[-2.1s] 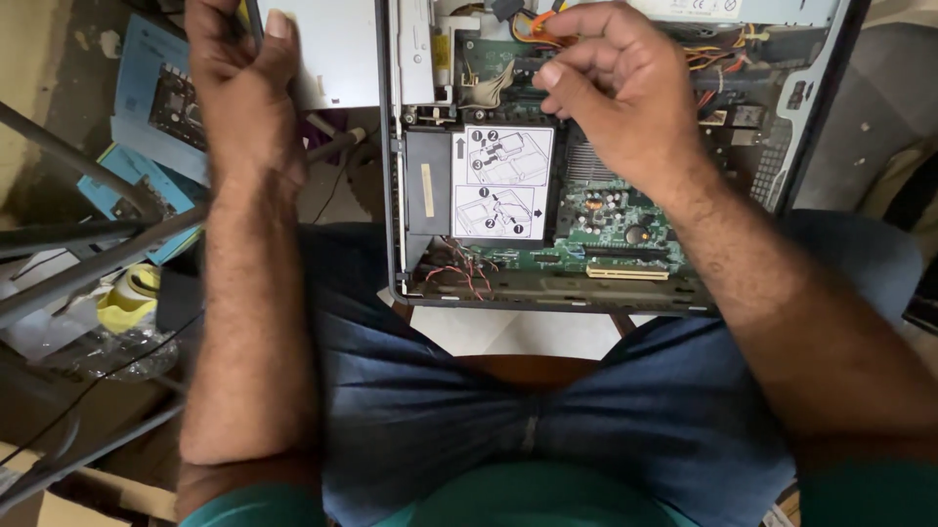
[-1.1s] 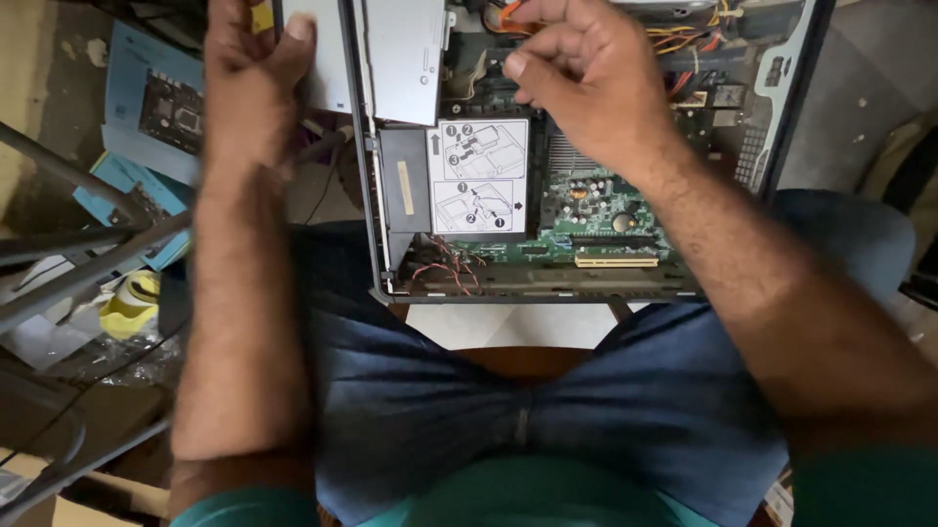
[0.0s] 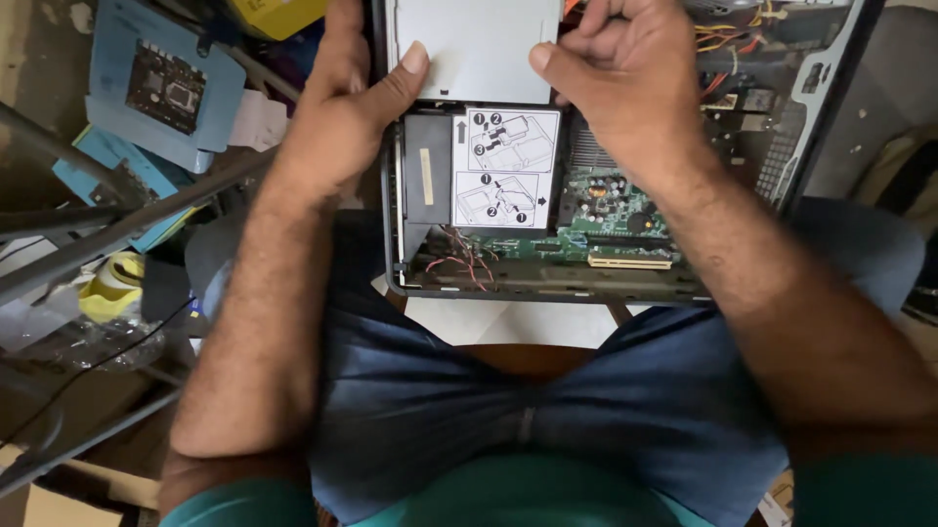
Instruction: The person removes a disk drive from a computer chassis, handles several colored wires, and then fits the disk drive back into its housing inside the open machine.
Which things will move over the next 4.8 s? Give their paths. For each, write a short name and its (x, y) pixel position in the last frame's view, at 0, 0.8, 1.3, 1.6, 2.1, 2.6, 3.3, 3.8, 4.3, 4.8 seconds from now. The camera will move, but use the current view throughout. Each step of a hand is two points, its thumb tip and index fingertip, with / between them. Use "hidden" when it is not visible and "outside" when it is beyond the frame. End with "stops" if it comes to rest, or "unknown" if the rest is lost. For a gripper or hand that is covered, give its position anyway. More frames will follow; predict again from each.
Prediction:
slim silver disk drive: (475, 37) (473, 35) (461, 16) (458, 18) (458, 23) (406, 33) (169, 0) (508, 60) outside outside
orange cable with colored wires: (570, 6) (571, 5) (551, 11) (540, 16) (539, 28) (539, 17) (539, 17) (543, 43) (547, 66) (518, 60)
left hand: (427, 60)/outside (429, 66)/outside (434, 82)/outside (400, 96)/outside (349, 16)/(365, 38) (314, 2)/(320, 18) outside (384, 88)/(355, 41) (578, 160)/(526, 55) (588, 219)/(532, 116)
right hand: (545, 52)/(580, 32) (545, 52)/(591, 36) (526, 75)/(548, 28) (531, 74)/(556, 6) (517, 86)/(547, 3) (496, 132)/(488, 50) (493, 112)/(493, 50) (609, 31)/outside outside outside

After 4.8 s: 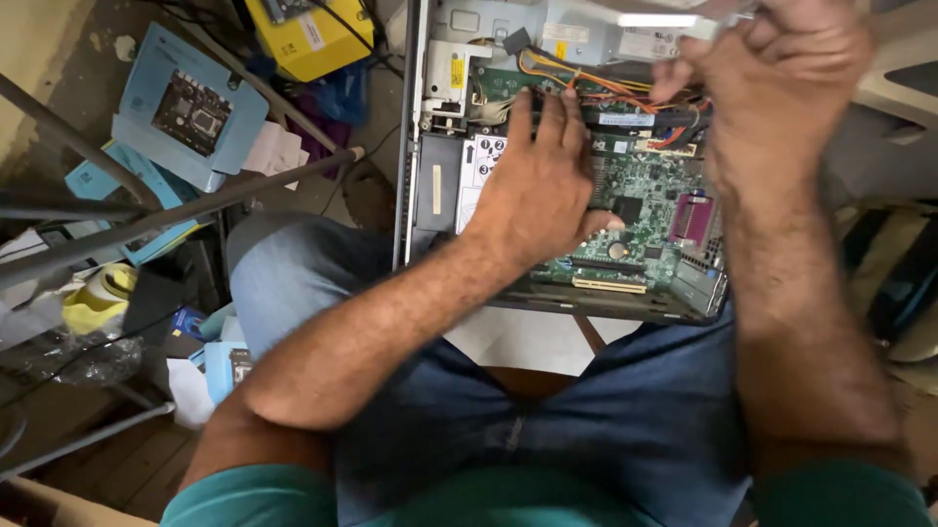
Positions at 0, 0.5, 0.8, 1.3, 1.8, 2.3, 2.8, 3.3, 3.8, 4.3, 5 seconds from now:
slim silver disk drive: (660, 15) (586, 42) (579, 51) (550, 68) (544, 66) (540, 70) (536, 73) (525, 75) (533, 82) (528, 84) (525, 89)
left hand: (617, 226)/(572, 136) (619, 208)/(587, 95) (608, 178)/(572, 92) (508, 72)/(474, 91) (458, 33)/(454, 17) (465, 26)/(463, 20) (479, 31)/(469, 30) (464, 33)/(453, 31) (462, 40)/(452, 37) (462, 40)/(455, 33) (440, 43)/(428, 45)
right hand: (689, 23)/(704, 8) (678, 5)/(657, 24) (660, 17)/(646, 35) (617, 45)/(602, 62) (611, 50)/(593, 59) (610, 46)/(592, 58) (600, 42)/(584, 52) (581, 83)/(585, 96) (591, 81)/(588, 81) (588, 77)/(591, 72) (592, 94)/(602, 61)

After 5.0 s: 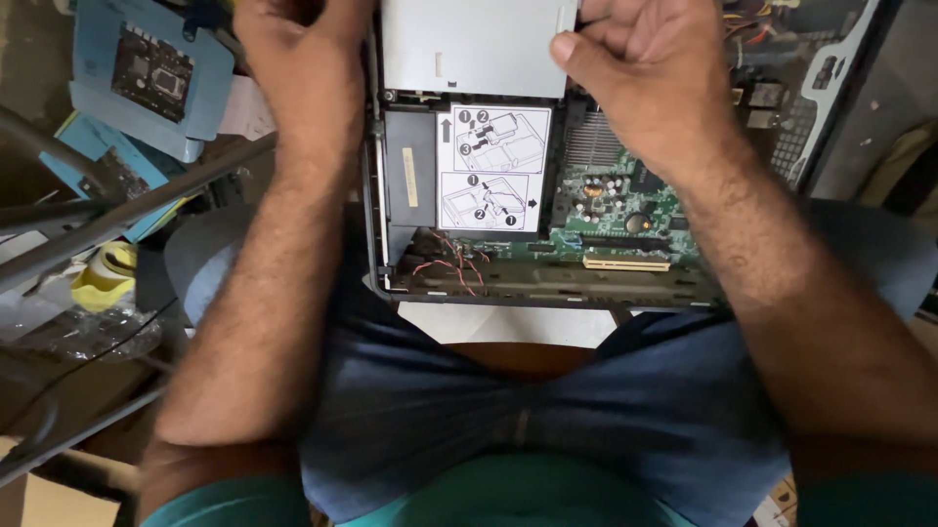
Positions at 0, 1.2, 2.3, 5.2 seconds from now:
slim silver disk drive: (475, 35) (484, 52) (551, 26) (501, 55)
left hand: outside outside/(329, 38) (390, 24)/(356, 57) (428, 81)/(406, 31)
right hand: (563, 34)/outside (572, 40)/(576, 4) (688, 9)/(661, 14) (590, 39)/(591, 52)

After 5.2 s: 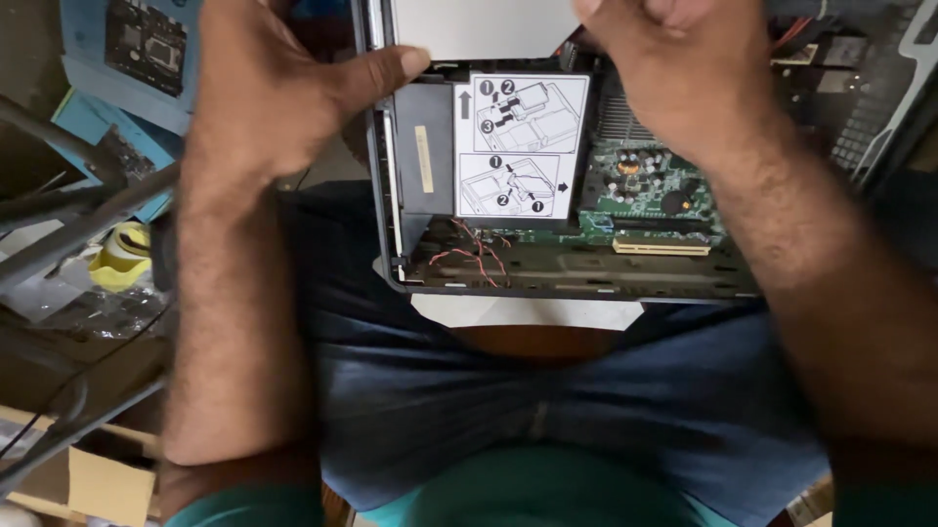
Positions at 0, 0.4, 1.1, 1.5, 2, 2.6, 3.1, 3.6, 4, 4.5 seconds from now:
slim silver disk drive: (484, 21) (506, 15) (490, 24) (492, 22) (487, 17) (498, 7) outside outside outside outside
left hand: (401, 58)/outside (410, 68)/(381, 5) (382, 19)/outside (386, 3)/outside (383, 85)/outside (378, 52)/outside outside outside outside outside
right hand: outside/(590, 10) (610, 14)/outside (588, 11)/(610, 45) (592, 18)/(595, 31) (591, 19)/(600, 34) (573, 7)/(583, 20) outside (571, 4)/outside outside (550, 23)/outside

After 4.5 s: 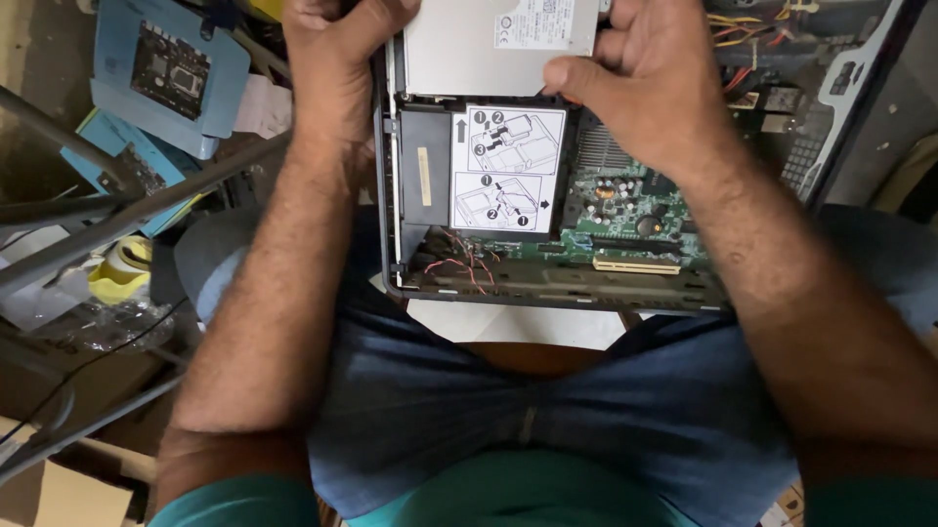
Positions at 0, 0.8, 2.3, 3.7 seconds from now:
left hand: outside (390, 8)/(378, 1) (442, 20)/outside (457, 32)/outside

